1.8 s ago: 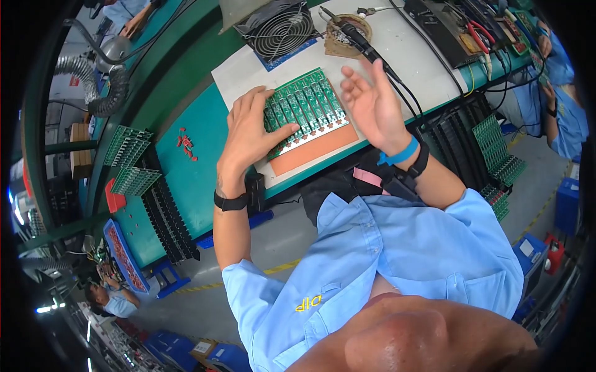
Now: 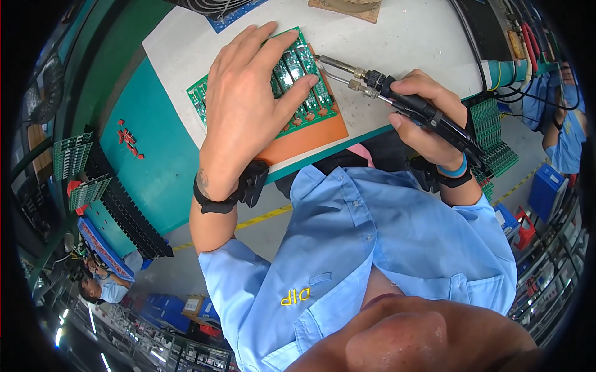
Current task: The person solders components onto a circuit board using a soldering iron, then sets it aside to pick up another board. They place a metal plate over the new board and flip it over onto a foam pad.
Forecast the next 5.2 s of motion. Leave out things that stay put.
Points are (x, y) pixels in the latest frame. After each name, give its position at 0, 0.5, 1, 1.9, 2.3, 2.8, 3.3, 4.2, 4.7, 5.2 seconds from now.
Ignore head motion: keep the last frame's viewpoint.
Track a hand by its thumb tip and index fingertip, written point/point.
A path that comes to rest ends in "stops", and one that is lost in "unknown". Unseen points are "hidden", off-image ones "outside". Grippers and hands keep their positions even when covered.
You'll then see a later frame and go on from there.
black soldering iron with solder feeder: (410, 104) (409, 105) (418, 104) (394, 107) (399, 108) (388, 111) (381, 109) (382, 112) (420, 106) (427, 66)
right hand: (393, 117)/(393, 85) (391, 119)/(391, 86) (393, 118)/(396, 84) (381, 118)/(377, 87) (384, 120)/(382, 86) (373, 123)/(369, 89) (370, 121)/(364, 87) (371, 120)/(364, 88) (388, 108)/(395, 68) (381, 68)/(396, 29)

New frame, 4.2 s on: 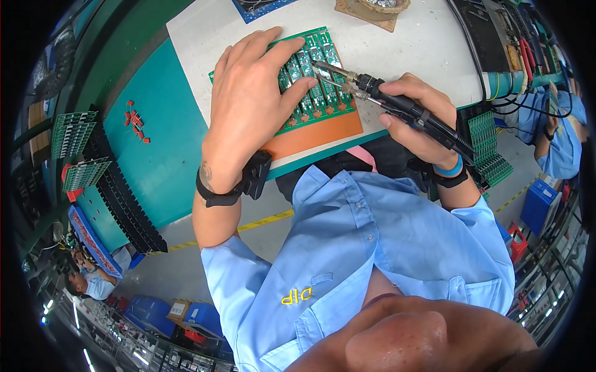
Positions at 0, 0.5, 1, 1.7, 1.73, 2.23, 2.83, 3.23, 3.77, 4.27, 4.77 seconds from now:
green circuit board panel: (286, 84) (295, 84) (294, 89) (296, 89) (295, 89) (298, 90) (288, 84) stops
black soldering iron with solder feeder: (401, 107) (432, 102) (425, 67) (419, 70) (418, 69) (421, 76) (425, 117) (399, 115) stops
left hand: (306, 81)/(297, 44) (300, 81)/(291, 44) (292, 81)/(283, 44) (294, 82)/(285, 45) (295, 82)/(286, 45) (296, 85)/(286, 47) (306, 83)/(291, 39) (296, 87)/(284, 45) (296, 88)/(286, 51) (295, 88)/(286, 51) (291, 88)/(281, 50)
right hand: (385, 119)/(383, 87) (404, 106)/(413, 69) (397, 71)/(413, 38) (395, 71)/(405, 42) (395, 70)/(405, 41) (398, 75)/(406, 49) (415, 131)/(415, 91) (381, 130)/(380, 95) stops

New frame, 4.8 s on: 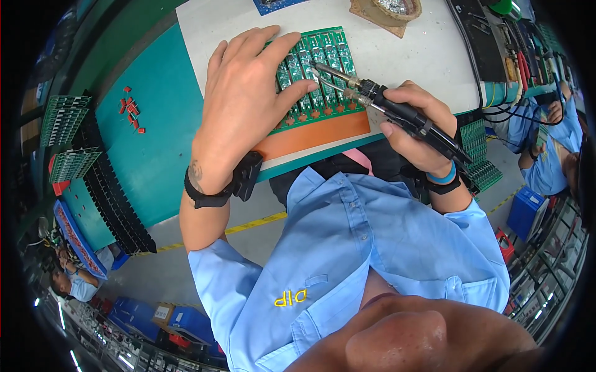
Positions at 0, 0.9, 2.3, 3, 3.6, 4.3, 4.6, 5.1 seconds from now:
black soldering iron with solder feeder: (401, 113) (391, 110) (390, 111) (374, 109) (425, 96) (368, 117) (363, 112) (364, 112)
right hand: (384, 125)/(387, 91) (375, 123)/(374, 91) (371, 124)/(370, 91) (359, 122)/(353, 90) (397, 104)/(409, 67) (353, 131)/(349, 97) (351, 123)/(344, 91) (350, 123)/(343, 91)

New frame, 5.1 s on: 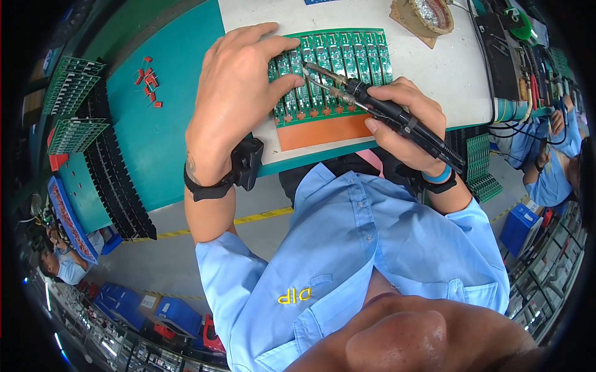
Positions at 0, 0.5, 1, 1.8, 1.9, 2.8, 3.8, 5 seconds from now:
black soldering iron with solder feeder: (387, 112) (469, 95) (391, 123) (389, 112) (395, 113) (398, 115) (384, 106) (377, 104)
right hand: (373, 121)/(371, 89) (436, 91)/(456, 66) (376, 130)/(377, 99) (373, 121)/(373, 90) (377, 123)/(379, 91) (380, 131)/(383, 92) (367, 118)/(365, 82) (360, 118)/(358, 83)

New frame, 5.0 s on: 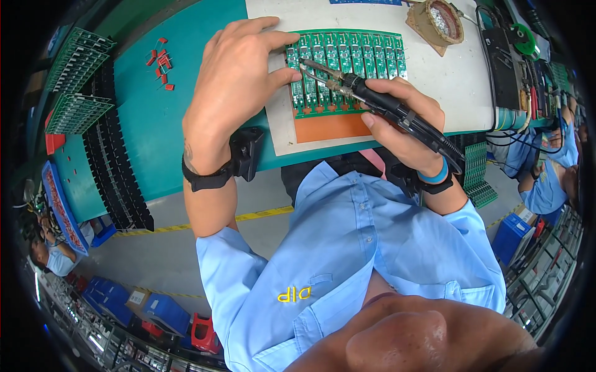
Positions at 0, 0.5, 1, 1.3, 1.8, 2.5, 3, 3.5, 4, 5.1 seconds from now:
green circuit board panel: (346, 71) (347, 71) (348, 71) (348, 71) (344, 71) (329, 66) (334, 66) (326, 69) hidden (319, 63)
orange rectangular pad: (346, 127) (346, 127) (346, 127) (346, 127) (346, 127) (312, 125) (337, 127) (337, 127) (337, 127) (294, 107)
black soldering iron with solder feeder: (386, 104) (385, 104) (386, 105) (386, 104) (468, 105) (451, 91) (450, 104) (444, 131) (440, 129) (456, 92)
right hand: (368, 117)/(368, 83) (369, 118)/(369, 83) (369, 119)/(369, 84) (370, 119)/(371, 84) (437, 100)/(454, 74) (428, 92)/(449, 68) (434, 107)/(445, 82) (429, 139)/(437, 113) (426, 136)/(433, 110) (433, 96)/(453, 68)

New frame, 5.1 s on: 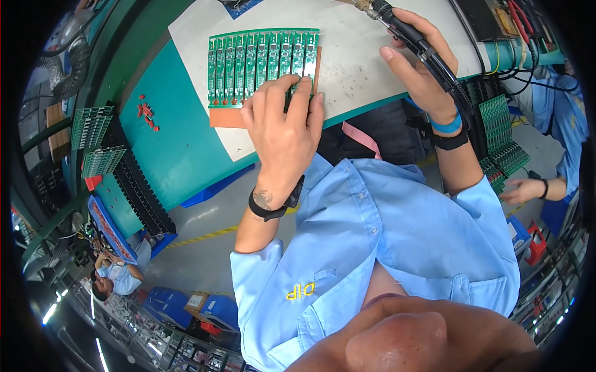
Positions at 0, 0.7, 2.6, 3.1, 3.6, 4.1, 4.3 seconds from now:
green circuit board panel: (263, 68) (245, 79) hidden (251, 80) (253, 80) (245, 78) (242, 81)
orange rectangular pad: (237, 118) (196, 86) stops
black soldering iron with solder feeder: (412, 39) (386, 96) (362, 111) (360, 99) (359, 97) (431, 29) (432, 31)
left hand: (318, 99)/(309, 82) (239, 129)/(225, 112) unknown
right hand: (383, 55)/(396, 14) (372, 116)/(369, 71) (351, 126)/(329, 98) (350, 116)/(334, 85) (348, 116)/(333, 84) (414, 40)/(428, 10) (408, 50)/(421, 13)

